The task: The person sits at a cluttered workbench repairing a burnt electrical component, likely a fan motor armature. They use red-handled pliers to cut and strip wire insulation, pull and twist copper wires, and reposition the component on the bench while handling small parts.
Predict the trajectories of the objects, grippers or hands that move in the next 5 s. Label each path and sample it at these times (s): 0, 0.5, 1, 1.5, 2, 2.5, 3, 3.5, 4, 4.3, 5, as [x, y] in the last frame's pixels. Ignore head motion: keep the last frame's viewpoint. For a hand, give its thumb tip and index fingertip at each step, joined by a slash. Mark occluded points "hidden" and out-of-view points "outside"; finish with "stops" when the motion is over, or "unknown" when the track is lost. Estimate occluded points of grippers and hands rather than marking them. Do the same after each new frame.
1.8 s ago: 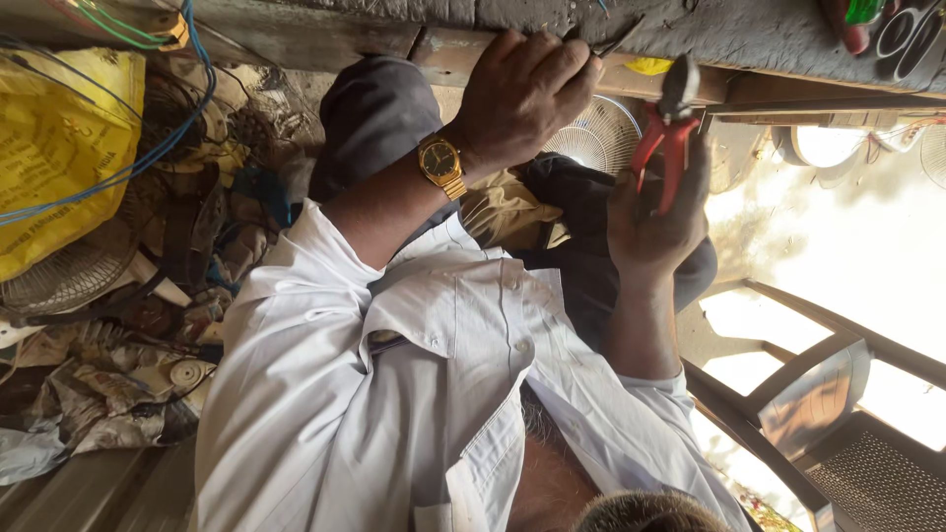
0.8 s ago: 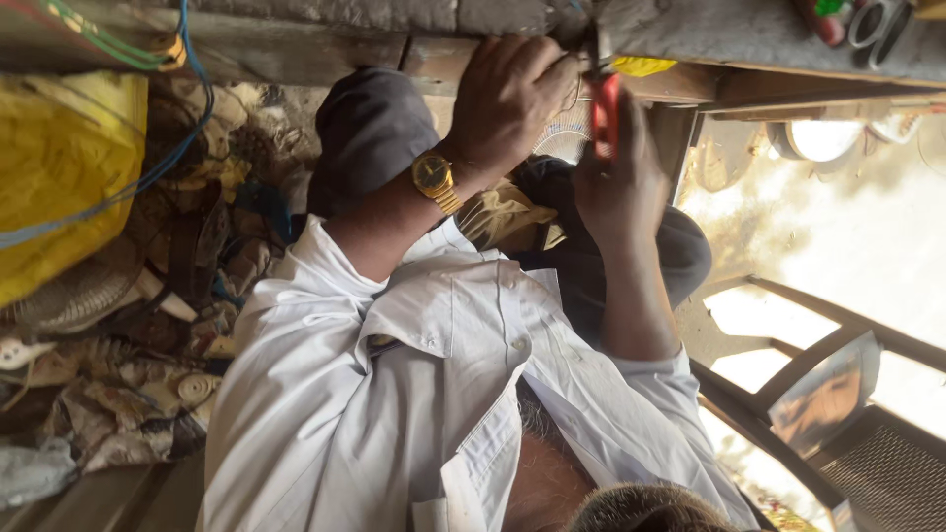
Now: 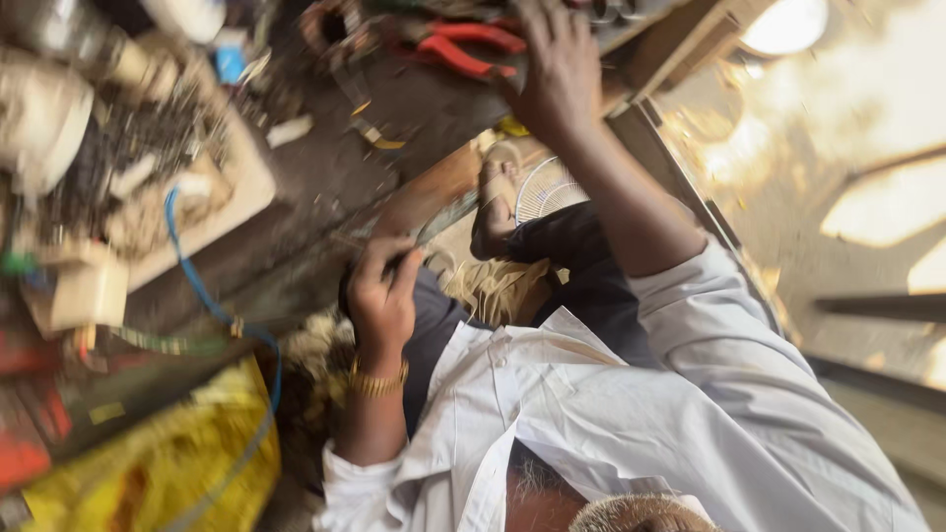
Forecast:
copper wire with black and cream sleeving: [432, 257] [511, 333] [559, 407] [618, 514] [647, 531] outside outside outside outside outside outside
left hand: [417, 253]/[409, 245] [505, 329]/[502, 319] [549, 412]/[540, 395] [615, 527]/[603, 517] outside/[628, 524] outside outside outside outside outside outside
right hand: [500, 74]/[516, 13] [518, 330]/[511, 312] [561, 391]/[561, 388] [615, 484]/[624, 470] [635, 491]/[640, 478] [653, 531]/[655, 512] outside outside outside outside outside

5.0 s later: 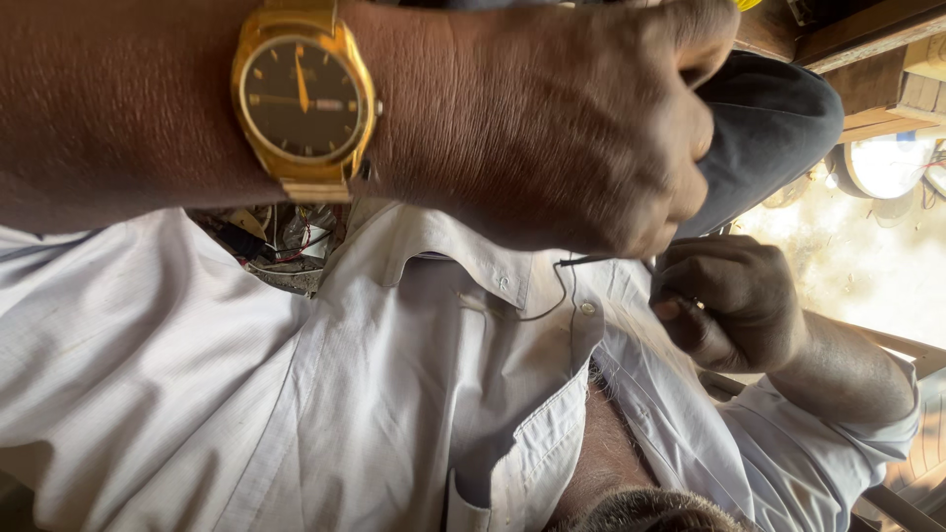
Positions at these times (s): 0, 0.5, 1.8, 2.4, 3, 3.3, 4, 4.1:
copper wire with black and cream sleeving: [591, 262] [681, 174] [658, 90] [690, 168] [675, 186] [676, 195] [672, 195] [679, 198]
left hand: [626, 213]/[586, 189] [656, 144]/[641, 114] [643, 82]/[666, 101] [677, 152]/[676, 156] [669, 166]/[668, 144] [669, 179]/[673, 160] [658, 183]/[667, 163] [661, 186]/[674, 162]
right hand: [665, 298]/[673, 304] [734, 215]/[752, 185] [662, 182]/[687, 166] [762, 148]/[743, 126] [741, 132]/[694, 141] [742, 141]/[688, 163] [696, 177]/[682, 157] [696, 176]/[689, 160]

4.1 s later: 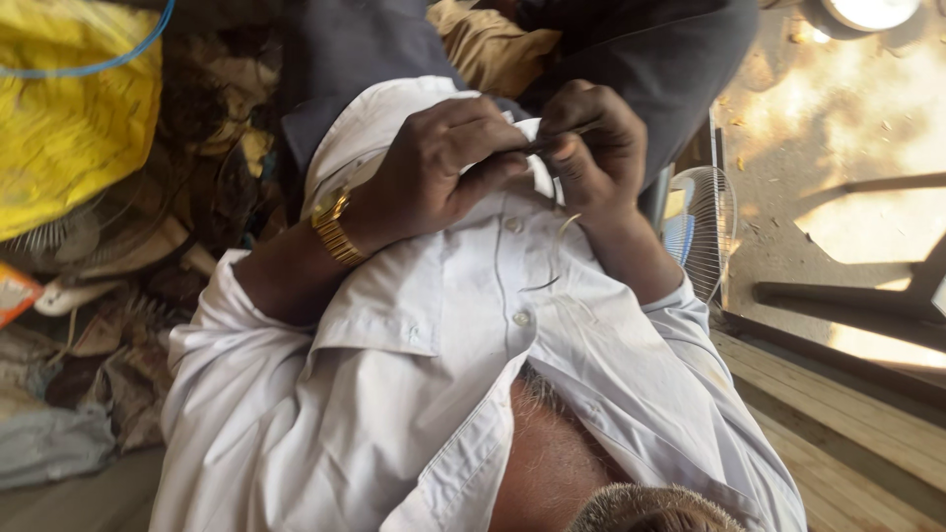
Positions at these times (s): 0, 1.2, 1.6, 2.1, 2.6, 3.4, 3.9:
copper wire with black and cream sleeving: [553, 174] [527, 162] [524, 161] [526, 153] [521, 153] [587, 84] outside
left hand: [528, 171]/[526, 145] [515, 142]/[516, 138] [507, 128]/[505, 124] [517, 123]/[516, 117] [521, 130]/[520, 113] [587, 89]/[603, 50] outside
right hand: [557, 147]/[555, 128] [568, 117]/[550, 111] [555, 115]/[548, 122] [549, 107]/[531, 120] [546, 103]/[529, 114] [626, 55]/[609, 56] outside

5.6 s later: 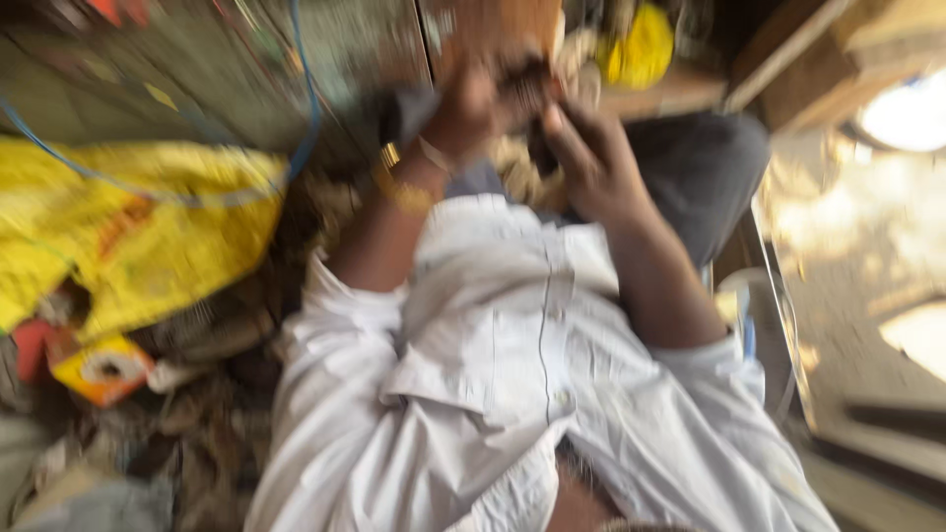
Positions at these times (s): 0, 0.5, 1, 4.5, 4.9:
copper wire with black and cream sleeving: [517, 96] [517, 26] [487, 11] hidden outside
left hand: [559, 81]/[561, 74] [535, 8]/[524, 25] outside unknown
right hand: [548, 111]/[532, 124] [502, 42]/[495, 55] [490, 44]/[492, 43] [467, 143]/[460, 119] [459, 116]/[452, 97]

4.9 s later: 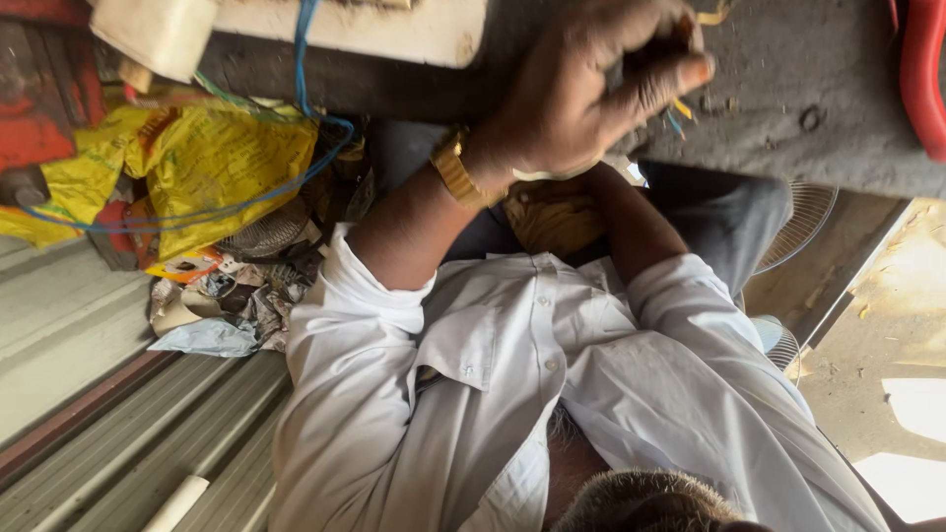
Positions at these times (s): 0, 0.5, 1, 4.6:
copper wire with black and cream sleeving: [569, 170] [606, 207] [700, 168] outside
left hand: [703, 79]/[692, 58] [683, 164]/[665, 138] [690, 212]/[687, 171] outside
right hand: [523, 194]/[528, 135] [519, 178]/[522, 122] [537, 136]/[530, 91] outside

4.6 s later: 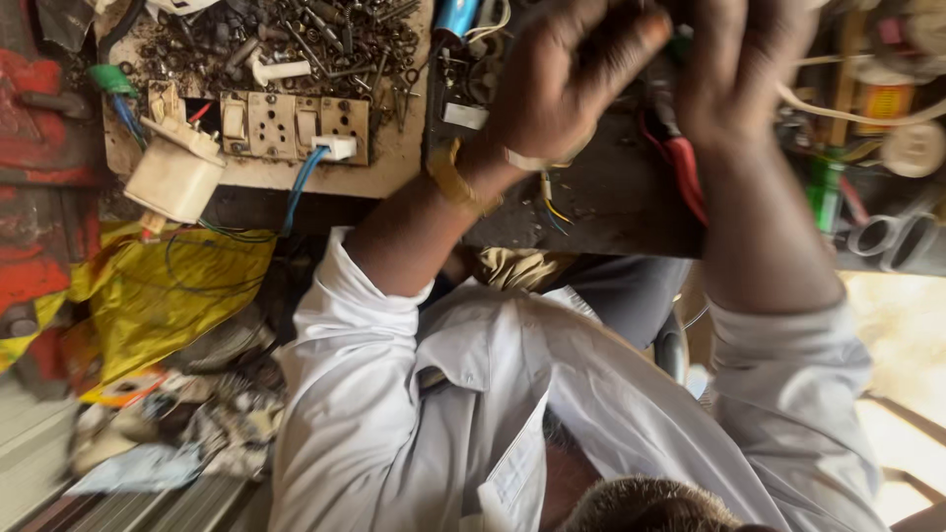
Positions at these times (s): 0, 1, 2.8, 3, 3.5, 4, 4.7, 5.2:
copper wire with black and cream sleeving: [554, 155] [560, 175] [531, 181] [545, 195] [589, 78] [577, 121] [543, 267] [514, 312]
left hand: [661, 27]/[669, 15] [610, 65]/[612, 63] [589, 72]/[567, 85] [606, 50]/[589, 57] [582, 60]/[577, 27] [568, 59]/[566, 48] [519, 271]/[521, 253] [508, 315]/[515, 296]
right hand: outside [688, 62]/[650, 37] [675, 36]/[654, 35] [679, 66]/[644, 84] [598, 93]/[616, 69] [585, 89]/[596, 73] [554, 267]/[565, 258] [526, 313]/[532, 302]

